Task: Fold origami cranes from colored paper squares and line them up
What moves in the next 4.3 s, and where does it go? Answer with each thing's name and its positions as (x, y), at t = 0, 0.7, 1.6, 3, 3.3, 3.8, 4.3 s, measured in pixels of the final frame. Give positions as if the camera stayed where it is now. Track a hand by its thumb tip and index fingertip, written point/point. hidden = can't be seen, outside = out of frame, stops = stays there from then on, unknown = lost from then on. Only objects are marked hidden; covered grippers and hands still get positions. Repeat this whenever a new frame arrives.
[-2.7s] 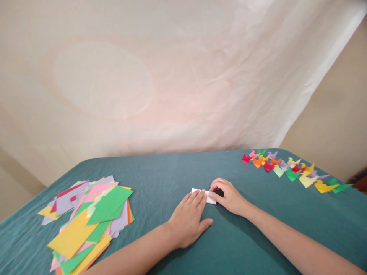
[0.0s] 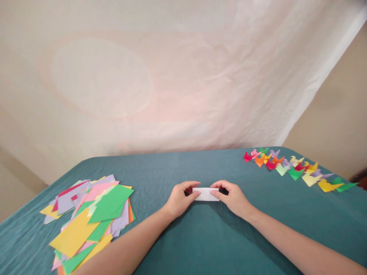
left hand: (199, 193)/(201, 185) (199, 191)/(200, 188) (199, 191)/(200, 190) (195, 190)/(197, 191) (195, 190)/(198, 191) (198, 192)/(200, 194) (212, 219)/(209, 202)
right hand: (214, 192)/(212, 191) (213, 192)/(212, 191) (213, 191)/(211, 192) (210, 190)/(207, 189) (212, 190)/(203, 194) stops

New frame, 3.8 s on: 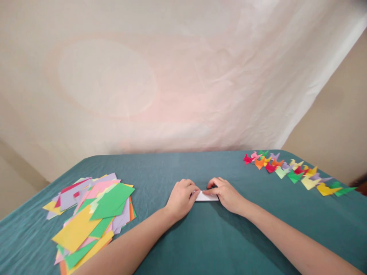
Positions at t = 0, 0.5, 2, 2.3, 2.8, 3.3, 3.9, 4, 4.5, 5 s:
left hand: (198, 191)/(201, 193) (212, 218)/(209, 202) (197, 210)/(200, 207) (194, 208)/(194, 211) (198, 208)/(203, 204) (199, 207)/(201, 204) (200, 206)/(200, 205) (200, 206)/(200, 205) (197, 208)/(201, 202) (195, 210)/(194, 208)
right hand: (211, 191)/(202, 194) (211, 191)/(203, 195) (211, 193)/(203, 195) (211, 193)/(203, 195) (211, 192)/(203, 195) (213, 197)/(206, 197) (208, 204)/(204, 206) (209, 203)/(206, 207) (219, 203)/(220, 210) (225, 203)/(222, 210)

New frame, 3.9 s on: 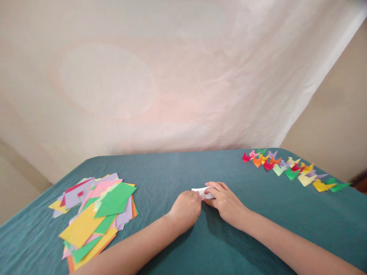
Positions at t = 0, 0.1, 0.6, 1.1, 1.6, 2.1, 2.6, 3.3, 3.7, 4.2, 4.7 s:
left hand: (200, 203)/(200, 203) (199, 203)/(200, 203) (197, 205)/(201, 199) (195, 207)/(194, 206) (196, 204)/(194, 203) (203, 203)/(204, 189) (202, 200)/(206, 186) (194, 200)/(202, 196) (195, 200)/(201, 196) (203, 201)/(202, 202) (197, 191)/(199, 186)
right hand: (207, 201)/(203, 203) (208, 200)/(205, 204) (217, 200)/(218, 207) (224, 199)/(221, 207) (213, 192)/(208, 183) (215, 192)/(208, 185) (216, 192)/(209, 187) (221, 197)/(209, 195) (218, 201)/(206, 200) (212, 199)/(208, 203) (212, 187)/(212, 192)

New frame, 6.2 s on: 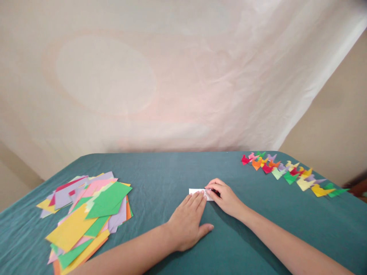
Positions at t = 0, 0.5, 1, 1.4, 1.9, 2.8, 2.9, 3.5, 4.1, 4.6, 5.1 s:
right hand: (209, 191)/(204, 191) (219, 191)/(209, 190) (218, 190)/(211, 191) (212, 192)/(203, 190) (211, 193)/(204, 191) (208, 200)/(199, 200) (207, 201)/(199, 201) (209, 208)/(206, 206) (214, 203)/(214, 209) (210, 203)/(207, 205) (212, 204)/(211, 209)

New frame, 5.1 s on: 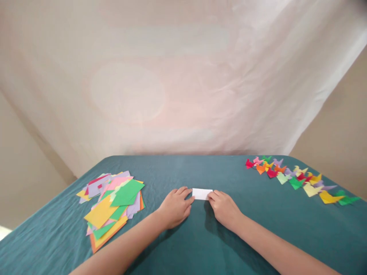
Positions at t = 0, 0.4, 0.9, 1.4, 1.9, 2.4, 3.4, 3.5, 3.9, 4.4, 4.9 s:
white origami paper: (202, 194) (201, 194) (202, 194) (202, 194) (202, 199) (201, 207) (199, 186) stops
left hand: (191, 207)/(196, 199) (191, 208)/(195, 200) (189, 207)/(195, 200) (188, 198)/(191, 195) (191, 185)/(193, 180) (192, 187)/(195, 184) (196, 187)/(197, 177) (196, 188)/(198, 179) (196, 189)/(199, 180) stops
right hand: (212, 202)/(211, 206) (213, 201)/(210, 205) (215, 202)/(214, 207) (214, 189)/(207, 185) (205, 201)/(203, 190) (202, 211)/(203, 202) (204, 183)/(203, 192) (204, 183)/(203, 192) (205, 183)/(203, 186) (208, 183)/(208, 180) (207, 184)/(206, 181)

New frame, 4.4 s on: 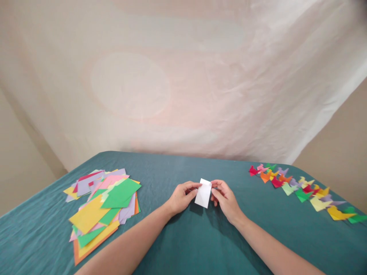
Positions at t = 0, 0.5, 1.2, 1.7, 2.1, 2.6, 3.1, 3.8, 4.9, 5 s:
left hand: (198, 191)/(204, 187) (199, 192)/(203, 188) (201, 196)/(203, 187) stops
right hand: (213, 189)/(212, 185) (211, 190)/(210, 187) (210, 193)/(207, 187) (211, 192)/(211, 184) (210, 192)/(209, 188) stops

